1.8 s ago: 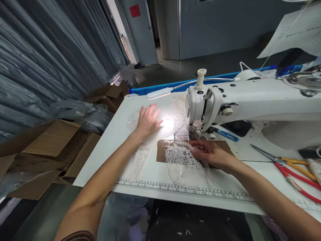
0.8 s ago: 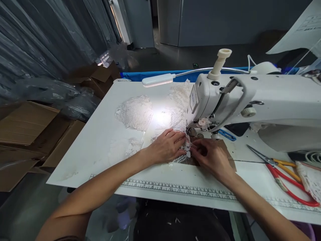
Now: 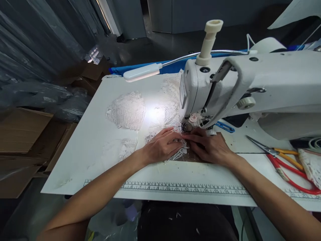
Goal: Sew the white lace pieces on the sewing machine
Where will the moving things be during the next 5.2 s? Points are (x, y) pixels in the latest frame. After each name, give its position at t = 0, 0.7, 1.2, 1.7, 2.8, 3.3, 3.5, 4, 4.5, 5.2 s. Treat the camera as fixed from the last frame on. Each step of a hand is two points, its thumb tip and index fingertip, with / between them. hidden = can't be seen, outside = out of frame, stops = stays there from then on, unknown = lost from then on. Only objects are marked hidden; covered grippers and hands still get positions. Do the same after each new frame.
white lace piece: (177, 148) (177, 146) (177, 146) (176, 145) (176, 136) (176, 133) (177, 132) (176, 132) (174, 128) (174, 123)
left hand: (180, 147)/(181, 148) (180, 147)/(181, 148) (180, 150)/(181, 149) (179, 146)/(181, 140) (179, 140)/(182, 133) (177, 139)/(181, 133) (178, 139)/(182, 133) (178, 140)/(183, 134) (179, 140)/(182, 135) (180, 134)/(181, 129)
right hand: (191, 144)/(183, 135) (195, 142)/(185, 134) (193, 152)/(181, 148) (192, 152)/(182, 149) (190, 147)/(181, 142) (190, 147)/(180, 141) (191, 147)/(180, 141) (190, 147)/(180, 142) (190, 148)/(180, 142) (189, 142)/(181, 133)

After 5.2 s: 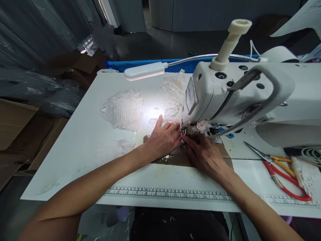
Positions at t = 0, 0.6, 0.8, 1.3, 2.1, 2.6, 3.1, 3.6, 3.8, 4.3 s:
white lace piece: (175, 126) (176, 135) (174, 126) (173, 125) (172, 123) (172, 125) (171, 125) (171, 124) (172, 122) (171, 119)
left hand: (181, 137)/(181, 132) (178, 134)/(176, 130) (183, 141)/(182, 141) (183, 141)/(182, 140) (183, 140)/(178, 141) (180, 145)/(181, 144) (180, 145)/(180, 144) (181, 146)/(181, 145) (180, 146)/(180, 143) (181, 145)/(180, 137)
right hand: (189, 147)/(181, 136) (203, 140)/(201, 139) (202, 141)/(200, 136) (202, 142)/(199, 134) (192, 144)/(185, 136) (196, 142)/(188, 134) (193, 148)/(183, 140) (191, 149)/(182, 142) (192, 148)/(183, 140) (193, 145)/(187, 137)

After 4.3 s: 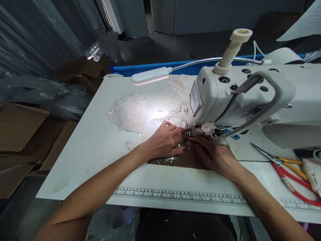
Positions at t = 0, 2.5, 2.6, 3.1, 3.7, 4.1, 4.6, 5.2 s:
white lace piece: hidden hidden hidden (173, 158) (169, 158) (170, 164) (168, 154) (178, 144)
left hand: (186, 146)/(185, 138) (156, 179)/(159, 175) (182, 208)/(187, 199) (167, 144)/(169, 138) (181, 149)/(182, 148) (182, 148)/(182, 149) (183, 137)/(179, 139) (180, 157)/(176, 157)

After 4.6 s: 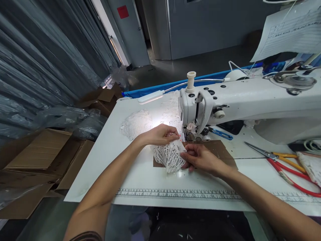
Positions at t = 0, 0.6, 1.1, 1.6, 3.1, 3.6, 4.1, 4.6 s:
white lace piece: (170, 155) (178, 147) (179, 146) (179, 147) (178, 150) (180, 150) stops
left hand: (180, 139)/(178, 142) (180, 158)/(177, 159) (181, 150)/(182, 149) (183, 157)/(184, 158) (183, 160)/(184, 161) (186, 164)/(185, 156) (185, 158)/(186, 150) (184, 158)/(185, 151)
right hand: (177, 156)/(182, 158) (189, 147)/(182, 142) (194, 162)/(184, 158) (197, 151)/(187, 147) (199, 158)/(186, 154) (199, 162)/(185, 159) stops

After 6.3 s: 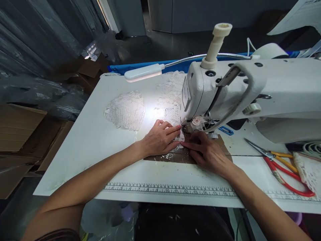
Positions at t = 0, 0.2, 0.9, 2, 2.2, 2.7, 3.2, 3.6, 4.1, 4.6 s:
white lace piece: (176, 134) (177, 134) (176, 130) (177, 131) (175, 125) (174, 123) (174, 123) (174, 123) (172, 119) (171, 116)
blue thread snips: (225, 130) (225, 130) (225, 130) (225, 130) (225, 130) (225, 130) (227, 131) (217, 123) hidden hidden
left hand: (180, 143)/(181, 134) (180, 143)/(182, 134) (180, 143)/(182, 139) (179, 136)/(179, 131) (178, 144)/(180, 142) (180, 137)/(181, 138) (181, 141)/(181, 140) (181, 139)/(182, 139) (180, 135)/(180, 128) (176, 131)/(179, 122)
right hand: (191, 150)/(181, 145) (191, 150)/(180, 145) (192, 151)/(181, 145) (200, 140)/(194, 134) (200, 140)/(196, 137) (189, 148)/(182, 140) (218, 130)/(209, 125) (219, 129)/(217, 129) (197, 140)/(198, 139) (184, 134)/(187, 133)

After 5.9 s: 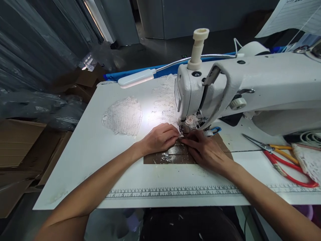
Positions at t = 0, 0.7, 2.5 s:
right hand: (189, 146)/(179, 142) (195, 137)/(186, 131) (198, 129)/(194, 131)

